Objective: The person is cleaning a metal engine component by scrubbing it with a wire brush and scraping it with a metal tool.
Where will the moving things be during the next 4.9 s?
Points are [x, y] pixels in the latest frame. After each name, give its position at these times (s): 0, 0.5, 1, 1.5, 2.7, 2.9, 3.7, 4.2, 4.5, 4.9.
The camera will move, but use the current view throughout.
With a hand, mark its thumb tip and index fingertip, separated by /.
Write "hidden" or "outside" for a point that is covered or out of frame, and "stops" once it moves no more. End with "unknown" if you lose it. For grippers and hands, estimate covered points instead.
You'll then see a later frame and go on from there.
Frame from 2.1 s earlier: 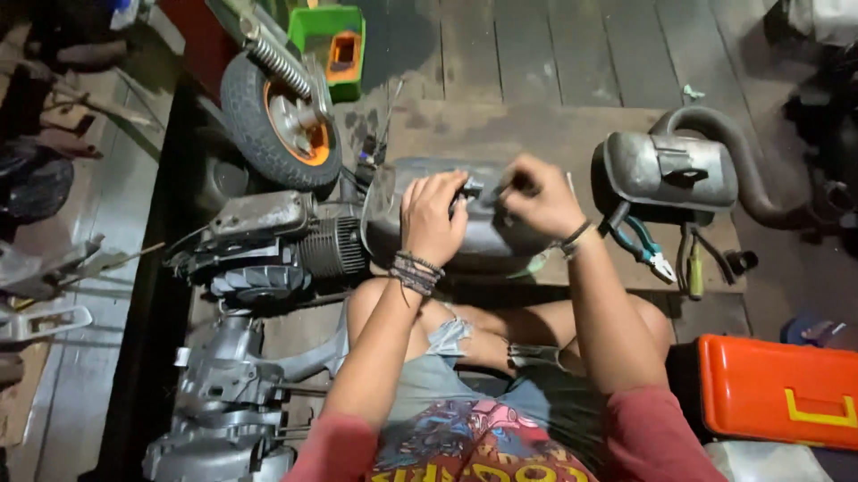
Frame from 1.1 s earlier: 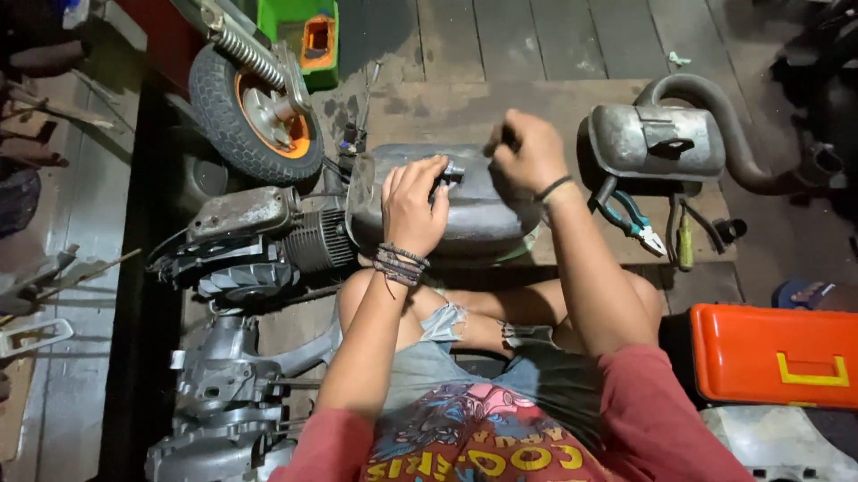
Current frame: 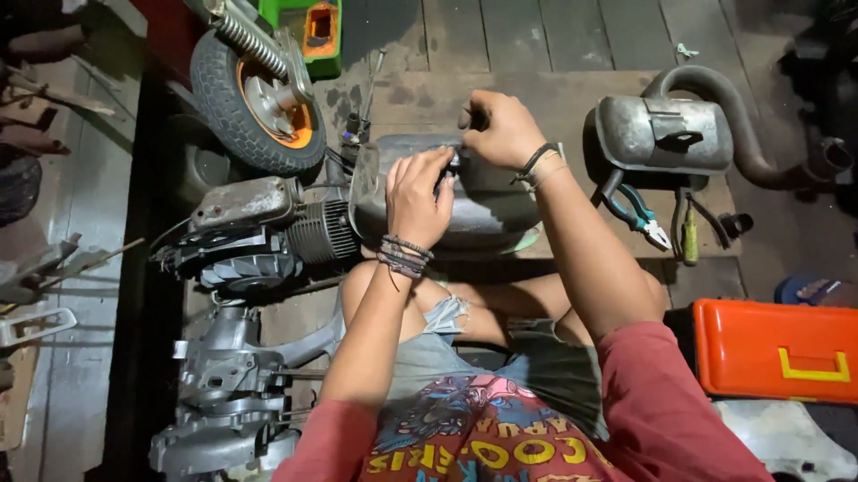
small dark abrasive scraping piece: [473, 118] [498, 112] [494, 166] [531, 148] [524, 143] [499, 158] [489, 151] [487, 170] [488, 170] [504, 165]
left hand: [450, 182]/[453, 155] [447, 181]/[446, 151] [448, 180]/[451, 142] [450, 183]/[456, 148] [449, 183]/[453, 143] [446, 181]/[455, 149] [444, 176]/[446, 142] [442, 170]/[459, 144] stops
right hand: [470, 140]/[474, 131] [491, 128]/[486, 122] [486, 173]/[490, 158] [517, 155]/[522, 145] [512, 154]/[513, 145] [492, 167]/[495, 157] [480, 160]/[483, 150] [487, 171]/[488, 161] [488, 170]/[490, 162] [498, 169]/[498, 163]

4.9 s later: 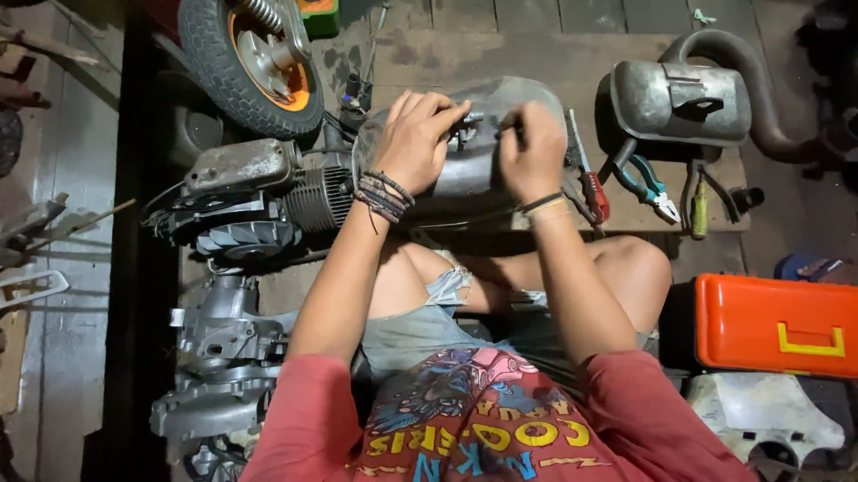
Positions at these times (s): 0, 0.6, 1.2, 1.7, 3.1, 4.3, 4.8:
small dark abrasive scraping piece: [513, 131] [503, 132] [486, 162] [534, 128] [530, 118] [519, 78] [532, 77]
left hand: [441, 132]/[467, 108] [442, 137]/[466, 109] [433, 126]/[472, 112] [455, 145]/[468, 114] [456, 140]/[456, 105] [452, 146]/[455, 109] [451, 146]/[454, 109]
right hand: [506, 135]/[507, 129] [490, 142]/[495, 133] [484, 168]/[486, 158] [521, 138]/[521, 128] [519, 126]/[521, 118] [512, 81]/[515, 77] [530, 83]/[531, 75]

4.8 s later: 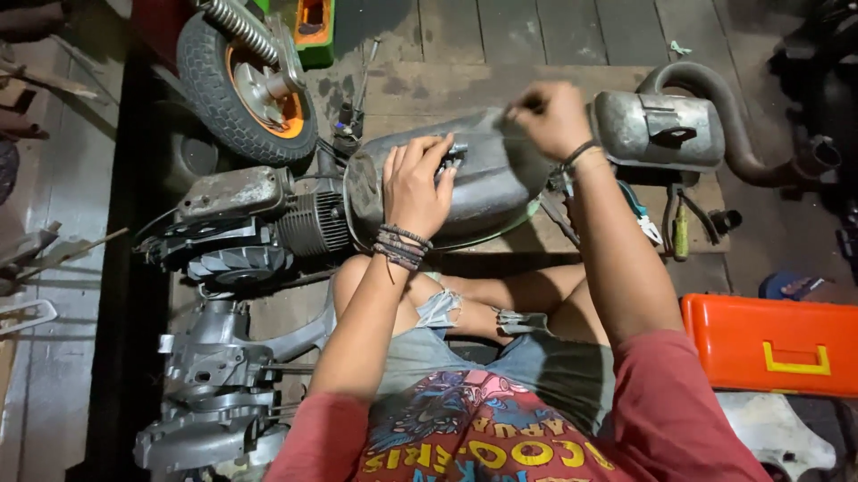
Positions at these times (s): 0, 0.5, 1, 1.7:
small dark abrasive scraping piece: [526, 104] [546, 111] [602, 141] [610, 168]
right hand: [524, 110]/[525, 103] [534, 127]/[534, 121] [588, 147]/[594, 139] [595, 168]/[614, 162]

